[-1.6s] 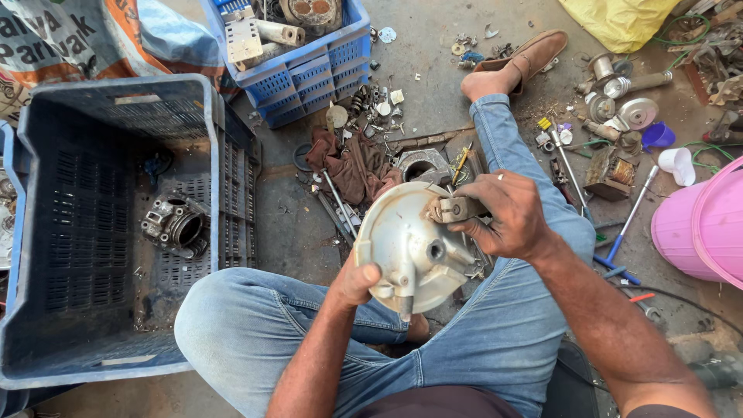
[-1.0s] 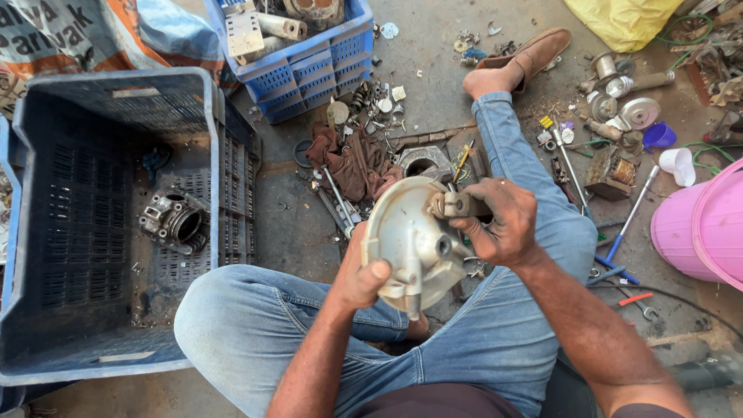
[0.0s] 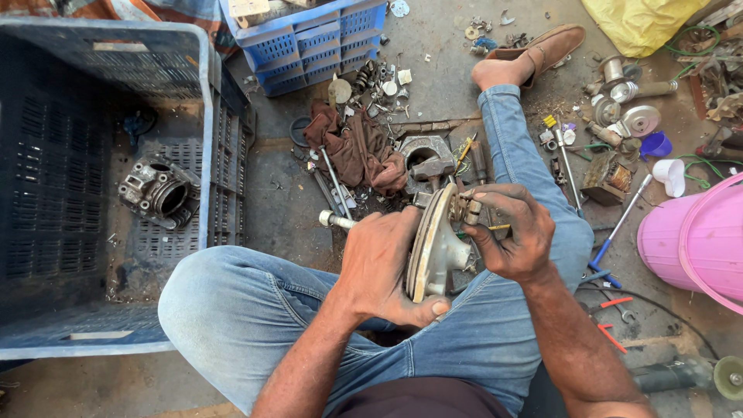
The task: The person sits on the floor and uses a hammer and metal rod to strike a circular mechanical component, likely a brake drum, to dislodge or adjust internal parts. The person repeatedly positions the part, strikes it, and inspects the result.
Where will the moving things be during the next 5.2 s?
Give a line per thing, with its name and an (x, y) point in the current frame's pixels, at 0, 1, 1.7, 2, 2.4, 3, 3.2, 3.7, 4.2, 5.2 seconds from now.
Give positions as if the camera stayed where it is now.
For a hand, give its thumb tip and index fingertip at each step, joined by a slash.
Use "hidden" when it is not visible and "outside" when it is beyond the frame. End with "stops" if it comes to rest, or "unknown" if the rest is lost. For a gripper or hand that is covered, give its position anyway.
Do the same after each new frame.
round silver brake plate with lever and shaft: (434, 242) (439, 246) (413, 241) (403, 237) (400, 230) (398, 229) (397, 232) (401, 230) (401, 227) (412, 225)
left hand: (452, 310)/(415, 239) (454, 318)/(416, 239) (378, 250)/(418, 204) (349, 206)/(409, 181) (347, 186)/(402, 185) (341, 180)/(396, 185) (341, 184)/(398, 179) (351, 188)/(405, 181) (345, 184)/(404, 181) (368, 209)/(407, 175)
right hand: (459, 224)/(482, 196) (461, 226)/(481, 199) (455, 224)/(466, 197) (456, 225)/(467, 203) (451, 215)/(457, 206) (455, 224)/(465, 205) (455, 221)/(460, 205) (455, 213)/(462, 200) (451, 212)/(461, 192) (457, 198)/(463, 192)

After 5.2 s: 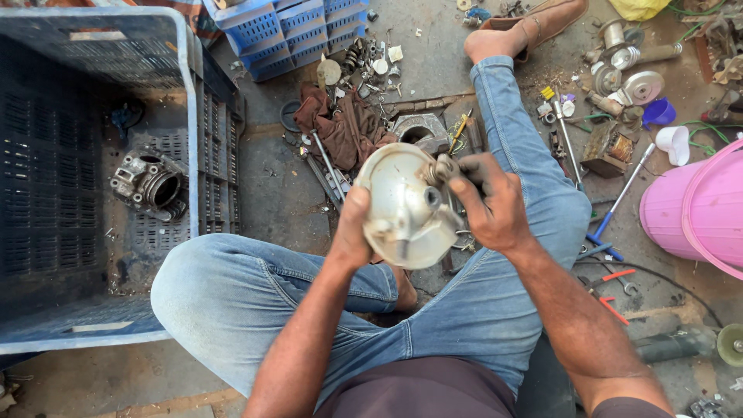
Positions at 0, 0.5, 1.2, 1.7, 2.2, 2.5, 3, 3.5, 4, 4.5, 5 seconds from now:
round silver brake plate with lever and shaft: (407, 206) (397, 208) (397, 208) (401, 197) (406, 214) (402, 216) (409, 212) (405, 211) (416, 208) (426, 204) (421, 209)
left hand: (360, 190)/(402, 155) (345, 186)/(391, 168) (337, 178)/(388, 157) (354, 208)/(392, 172) (364, 221)/(392, 181) (362, 224)/(384, 185) (377, 233)/(396, 179) (364, 222)/(387, 182) (396, 237)/(402, 180) (425, 245)/(413, 187) (387, 197)/(410, 187)
right hand: (453, 176)/(459, 170) (449, 187)/(461, 174) (451, 192)/(462, 177) (449, 177)/(466, 162) (450, 217)/(474, 184) (445, 213)/(469, 185) (446, 207)/(471, 181) (449, 210)/(476, 174) (450, 203)/(475, 175) (461, 193)/(477, 176) (464, 184)/(477, 166)

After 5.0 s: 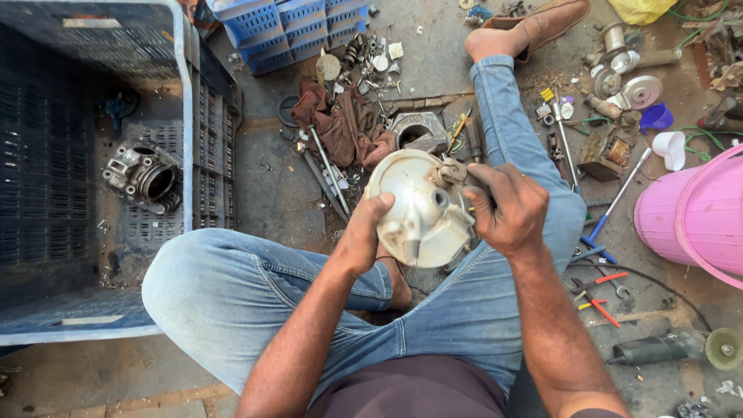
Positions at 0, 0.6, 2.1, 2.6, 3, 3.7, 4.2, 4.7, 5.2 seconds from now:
round silver brake plate with lever and shaft: (418, 209) (413, 210) (424, 216) (439, 224) (438, 221) (452, 222) (461, 220) (448, 222) (444, 234)
left hand: (385, 196)/(408, 186) (382, 192)/(411, 184) (418, 247)/(418, 197) (440, 278)/(422, 213) (444, 276)/(421, 211) (444, 280)/(438, 212) (448, 236)/(434, 192) (438, 212)/(428, 203) (436, 213)/(422, 212)
right hand: (462, 185)/(475, 167) (452, 189)/(456, 164) (455, 205)/(472, 179) (468, 208)/(483, 181) (463, 202)/(481, 185) (489, 182)/(471, 177) (497, 196)/(487, 185) (478, 214)/(474, 192) (464, 231)/(476, 195)

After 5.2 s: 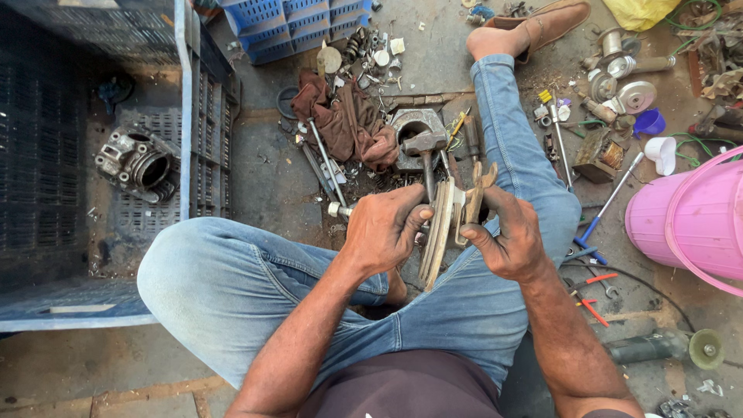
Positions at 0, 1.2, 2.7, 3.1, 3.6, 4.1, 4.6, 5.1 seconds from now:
round silver brake plate with lever and shaft: (441, 230) (441, 230) (433, 230) (429, 241) (421, 255) (423, 261) (424, 267) (430, 264)
left hand: (435, 209)/(419, 208) (431, 207)/(414, 207) (412, 194)/(409, 199) (411, 183)/(409, 202) (420, 223)/(417, 208) (426, 229)/(435, 214) (434, 240)/(440, 215) (427, 213)/(431, 210)
right hand: (461, 228)/(474, 192) (470, 218)/(473, 190) (460, 216)/(468, 192) (462, 221)/(469, 196) (463, 221)/(476, 193) (453, 244)/(464, 201) (451, 249)/(461, 212) (456, 241)/(461, 209)

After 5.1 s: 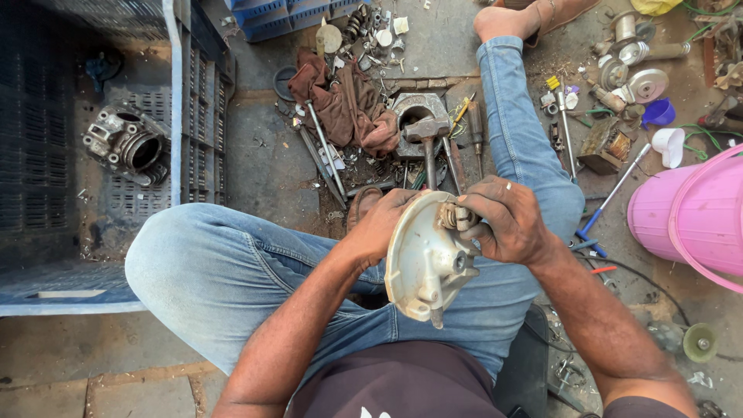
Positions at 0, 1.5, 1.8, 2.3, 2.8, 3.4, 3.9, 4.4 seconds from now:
round silver brake plate with lever and shaft: (430, 254) (411, 212) (409, 203) (409, 204) (390, 189) (379, 179) (372, 162) (357, 149)
left hand: (427, 201)/(431, 198) (391, 216)/(407, 172) (389, 222)/(387, 184) (402, 236)/(404, 177) (374, 159)/(377, 146) (384, 170)/(361, 149) (368, 165)/(365, 134) (350, 138)/(349, 121)
right hand: (457, 232)/(463, 198) (486, 209)/(487, 189) (481, 197)/(485, 183) (475, 193)/(477, 177) (416, 166)/(417, 154) (398, 181)/(397, 171) (406, 173)/(411, 169) (403, 171)/(415, 170)

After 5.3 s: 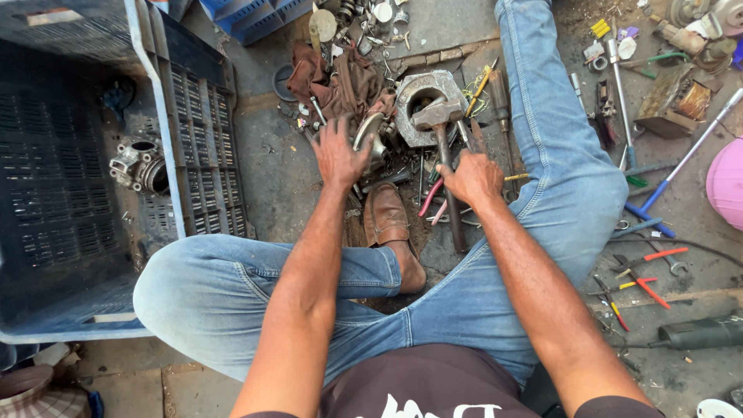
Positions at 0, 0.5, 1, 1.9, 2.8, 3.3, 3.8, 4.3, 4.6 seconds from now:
hammer with metal handle: (445, 153) (445, 153) (445, 153) (445, 153) (445, 153) (445, 153) (452, 154) (479, 126) (459, 104)
dark steel rod with flattened end: (316, 147) (316, 147) (337, 161) (377, 71) (407, 95) (404, 95) (389, 93) (398, 99) (390, 96)
left hand: (372, 138)/(351, 115) (290, 142)/(280, 140) (335, 146)/(308, 151) (352, 56)/(345, 47) (414, 89)/(405, 73) (411, 90)/(402, 72) (404, 104)/(394, 87) (405, 117)/(396, 93) (400, 116)/(389, 92)
right hand: (440, 171)/(464, 170) (433, 177)/(456, 177) (437, 182)/(459, 185) (440, 182)/(454, 182) (439, 184)/(456, 183) (439, 183)/(456, 183) (443, 167)/(443, 167) (465, 160)/(473, 152) (458, 141)/(469, 76)

